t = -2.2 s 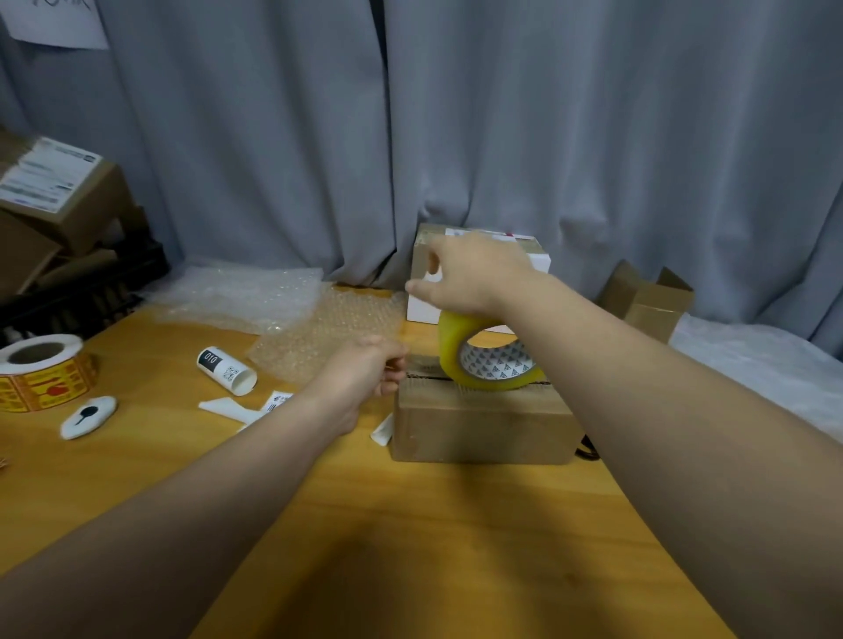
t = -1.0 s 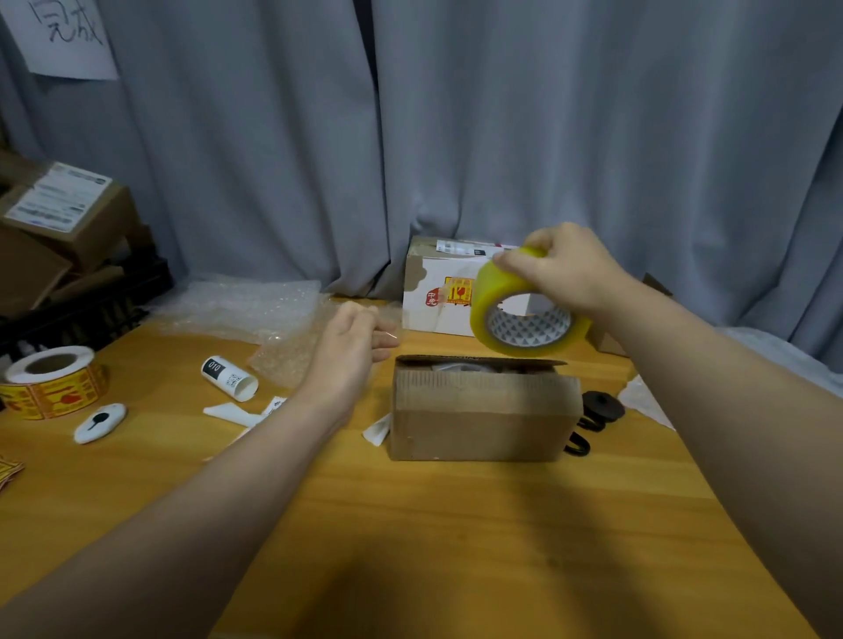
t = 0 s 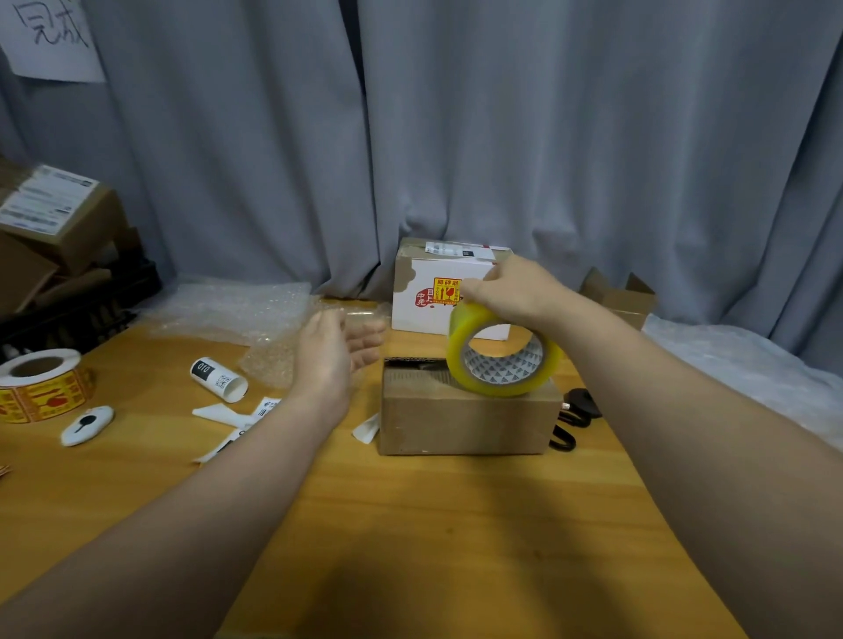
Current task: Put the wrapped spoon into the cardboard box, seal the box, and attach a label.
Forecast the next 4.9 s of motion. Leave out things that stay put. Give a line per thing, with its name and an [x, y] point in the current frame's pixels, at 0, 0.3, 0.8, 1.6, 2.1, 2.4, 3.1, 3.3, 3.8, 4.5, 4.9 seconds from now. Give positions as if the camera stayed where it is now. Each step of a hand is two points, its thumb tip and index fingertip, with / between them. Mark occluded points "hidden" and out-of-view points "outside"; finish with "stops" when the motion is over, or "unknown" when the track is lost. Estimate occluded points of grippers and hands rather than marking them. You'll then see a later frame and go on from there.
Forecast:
yellow packing tape roll: [503, 345] [529, 350] [504, 342] [485, 345] [486, 338] [517, 347] [500, 354] [538, 354] [561, 368] [631, 419] [596, 398]
long brown cardboard box: [468, 408] [468, 408] [468, 408] [468, 408] [469, 410] [446, 409] [452, 414] [452, 413] [453, 416] [482, 407] [466, 408]
left hand: [336, 315]/[355, 313] [375, 305]/[387, 301] [346, 367]/[357, 366] [368, 407]/[357, 405] [446, 410]/[416, 344] [412, 414]/[410, 357] [472, 431]/[442, 348] [467, 432]/[442, 347] [483, 435]/[475, 358] [491, 436]/[510, 355] [529, 461]/[527, 364]
right hand: [461, 285]/[495, 300] [516, 285]/[532, 311] [450, 299]/[487, 312] [428, 309]/[460, 312] [454, 283]/[475, 302] [468, 286]/[500, 303] [446, 305]/[479, 316] [479, 315]/[498, 317] [504, 335]/[519, 334] [574, 360]/[610, 373] [556, 334]/[568, 337]

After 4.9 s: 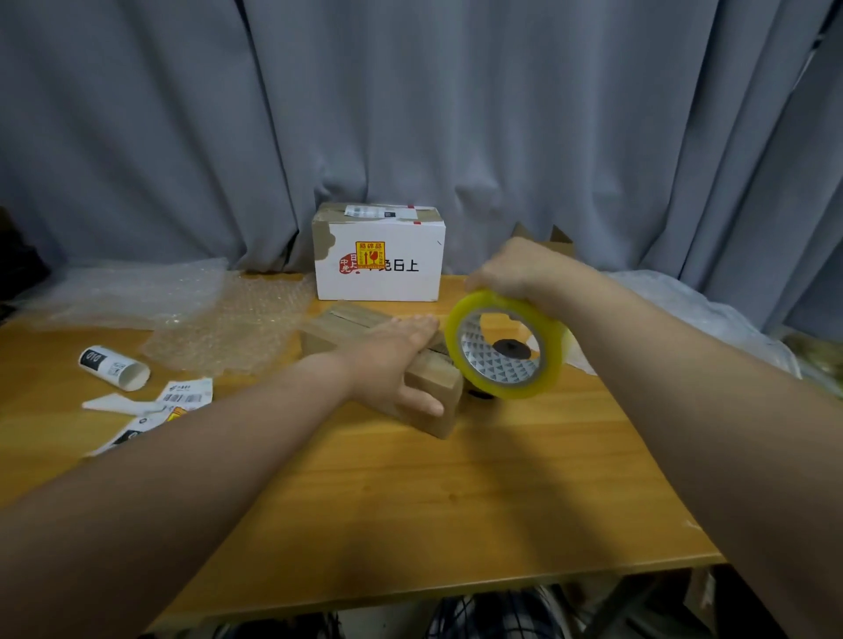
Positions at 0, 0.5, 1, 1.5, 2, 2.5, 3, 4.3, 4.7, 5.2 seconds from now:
yellow packing tape roll: [503, 344] [557, 420] [554, 438] [421, 421] [345, 408] [344, 393] [302, 367] [309, 367] stops
long brown cardboard box: [381, 368] [393, 370] [388, 365] [374, 331] [366, 319] [377, 308] [409, 318] [417, 304] [404, 317] [404, 317]
black-handled scissors: [482, 391] [482, 391] [482, 391] [482, 391] [482, 391] [482, 391] [482, 391] [482, 391] [474, 360] [467, 396]
left hand: [444, 412]/[444, 320] [434, 404]/[452, 326] [479, 404]/[485, 346] [377, 362]/[398, 327] [363, 346]/[362, 366] [389, 350]/[379, 339] [339, 337]/[339, 314] [357, 328]/[346, 320] [354, 331]/[346, 325] [363, 322]/[337, 314]
right hand: [461, 285]/[475, 287] [465, 358]/[517, 387] [464, 370]/[511, 384] [401, 347]/[410, 358] [348, 345]/[332, 363] [354, 320]/[342, 306] [358, 289]/[369, 311] [362, 312]/[380, 284] [472, 348]/[469, 335] [462, 407]/[459, 381]

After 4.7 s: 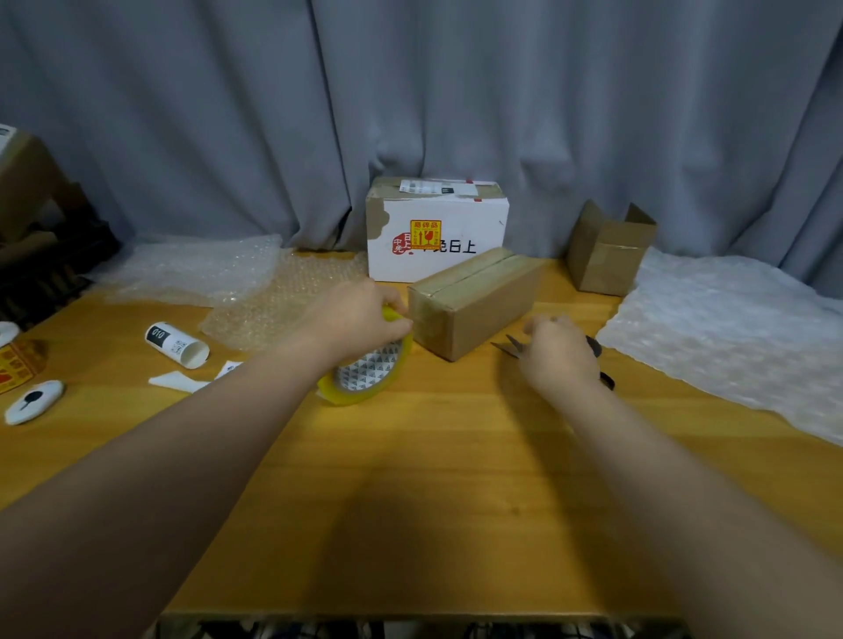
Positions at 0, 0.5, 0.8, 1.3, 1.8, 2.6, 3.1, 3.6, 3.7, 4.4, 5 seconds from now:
yellow packing tape roll: [364, 358] [365, 359] [358, 363] [347, 362] [347, 358] [321, 373] [346, 397] [374, 397] [377, 397] [390, 402] [548, 380]
black-handled scissors: [543, 358] [540, 404] [498, 398] [463, 372] [430, 351] [432, 372] [433, 408] stops
left hand: [410, 320]/[401, 313] [420, 309]/[393, 300] [405, 311]/[396, 293] [393, 315]/[379, 326] [390, 310]/[374, 312] [364, 308]/[359, 317] [374, 311]/[374, 319] [415, 320]/[405, 324] [411, 307]/[404, 324] [415, 319]/[411, 331] [402, 290]/[408, 273]
right hand: [537, 343]/[533, 327] [527, 410]/[522, 378] [496, 407]/[492, 408] [464, 346]/[443, 398] [424, 329]/[410, 375] [438, 401]/[441, 365] [374, 320]/[384, 330] [419, 311]/[440, 263] [423, 323]/[430, 296] [422, 317]/[436, 330] [498, 348]/[509, 313]

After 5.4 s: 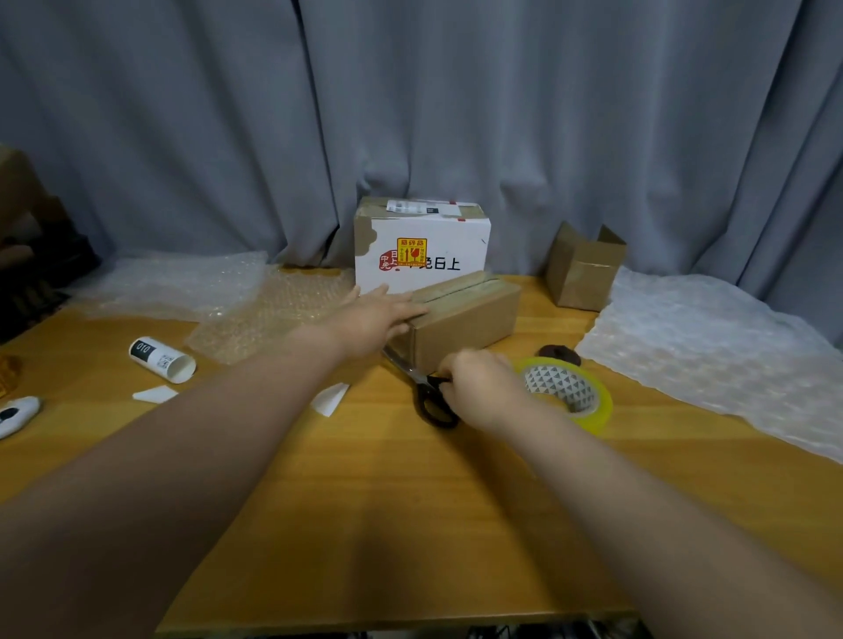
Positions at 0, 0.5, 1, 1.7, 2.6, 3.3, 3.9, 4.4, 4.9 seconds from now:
long brown cardboard box: [450, 320] [407, 318] [410, 319] [429, 327] [403, 323] [415, 327] stops
black-handled scissors: [424, 386] [449, 378] [447, 402] [461, 399] stops
yellow and red fragile sticker: hidden hidden hidden hidden hidden [237, 406] [378, 363] [393, 400] [399, 377]
left hand: [405, 322]/[429, 302] [412, 325]/[424, 305] [417, 341]/[423, 305] [408, 298]/[426, 310] [348, 310]/[322, 280] [252, 398]/[232, 394] [374, 380]/[371, 384] [379, 372]/[376, 379] [381, 369]/[385, 378]
right hand: [444, 378]/[445, 379] [459, 397]/[447, 374] [466, 415]/[438, 383] [420, 311]/[449, 307] [436, 336]/[436, 274] [310, 409]/[299, 387] [386, 346]/[385, 352] [377, 381]/[379, 385] [400, 351]/[401, 356]

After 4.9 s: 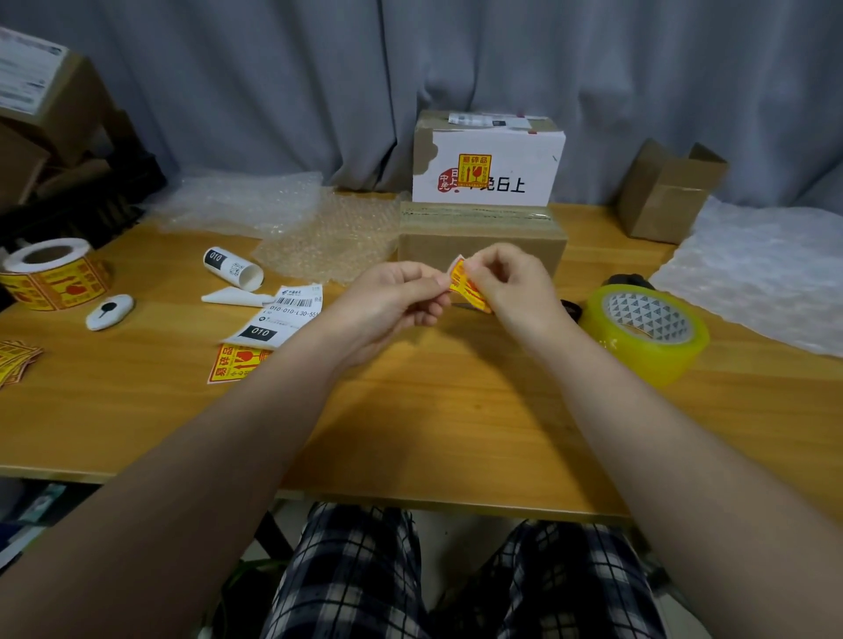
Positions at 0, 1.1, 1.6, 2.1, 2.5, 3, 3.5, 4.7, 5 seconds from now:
yellow and red fragile sticker: [469, 285] [442, 273] [444, 278] [445, 285] [436, 261] [434, 267] [430, 276] [442, 284] [447, 289]
left hand: [448, 279]/[453, 288] [438, 274]/[448, 277] [439, 272]/[449, 280] [439, 275]/[442, 281] [442, 281]/[445, 288] [441, 281]/[443, 288] [437, 288]/[436, 295] [435, 296]/[436, 304] [444, 277]/[441, 295]
right hand: [466, 265]/[466, 270] [446, 277]/[441, 258] [447, 276]/[438, 270] [445, 276]/[437, 278] [446, 275]/[442, 279] [446, 280]/[443, 281] [451, 277]/[436, 279] [452, 287]/[452, 289] [457, 284]/[447, 284]

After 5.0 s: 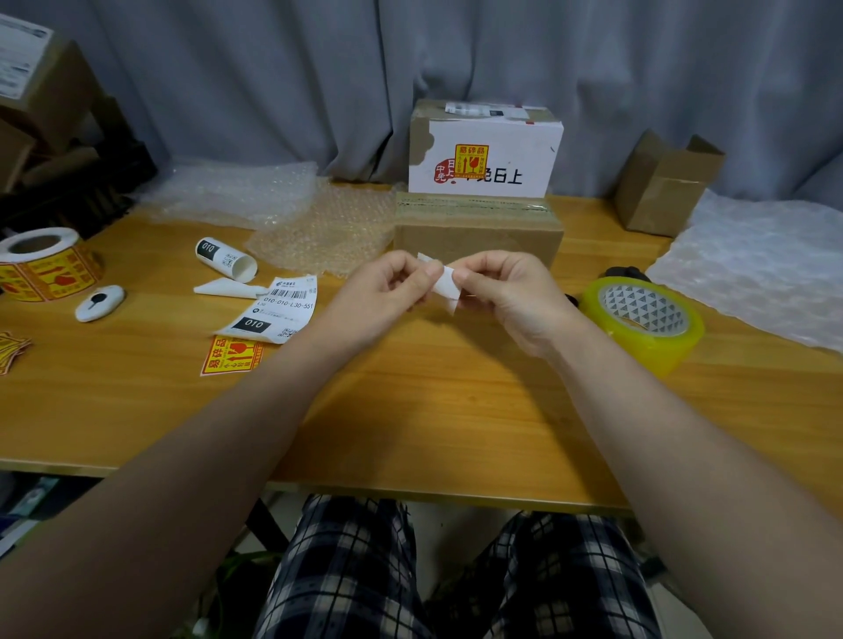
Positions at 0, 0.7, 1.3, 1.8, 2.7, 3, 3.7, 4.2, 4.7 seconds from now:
yellow and red fragile sticker: [443, 281] [442, 289] [441, 277] [452, 289] [445, 265] [445, 263] [450, 262] [460, 248] [454, 270]
white sticker backing paper: hidden hidden hidden hidden hidden hidden [414, 254] [376, 278] hidden
left hand: [439, 268]/[437, 287] [442, 275]/[435, 289] [437, 268]/[443, 285] [444, 254]/[443, 273] [432, 250]/[440, 270] [446, 249]/[444, 266] [417, 249]/[418, 265] [372, 257]/[364, 267] [444, 301]/[439, 249]
right hand: [453, 276]/[443, 276] [439, 272]/[433, 279] [450, 259]/[438, 272] [458, 253]/[434, 267] [457, 246]/[445, 255] [457, 247]/[440, 261] [472, 241]/[462, 256] [480, 228]/[467, 243] [471, 260]/[464, 258]

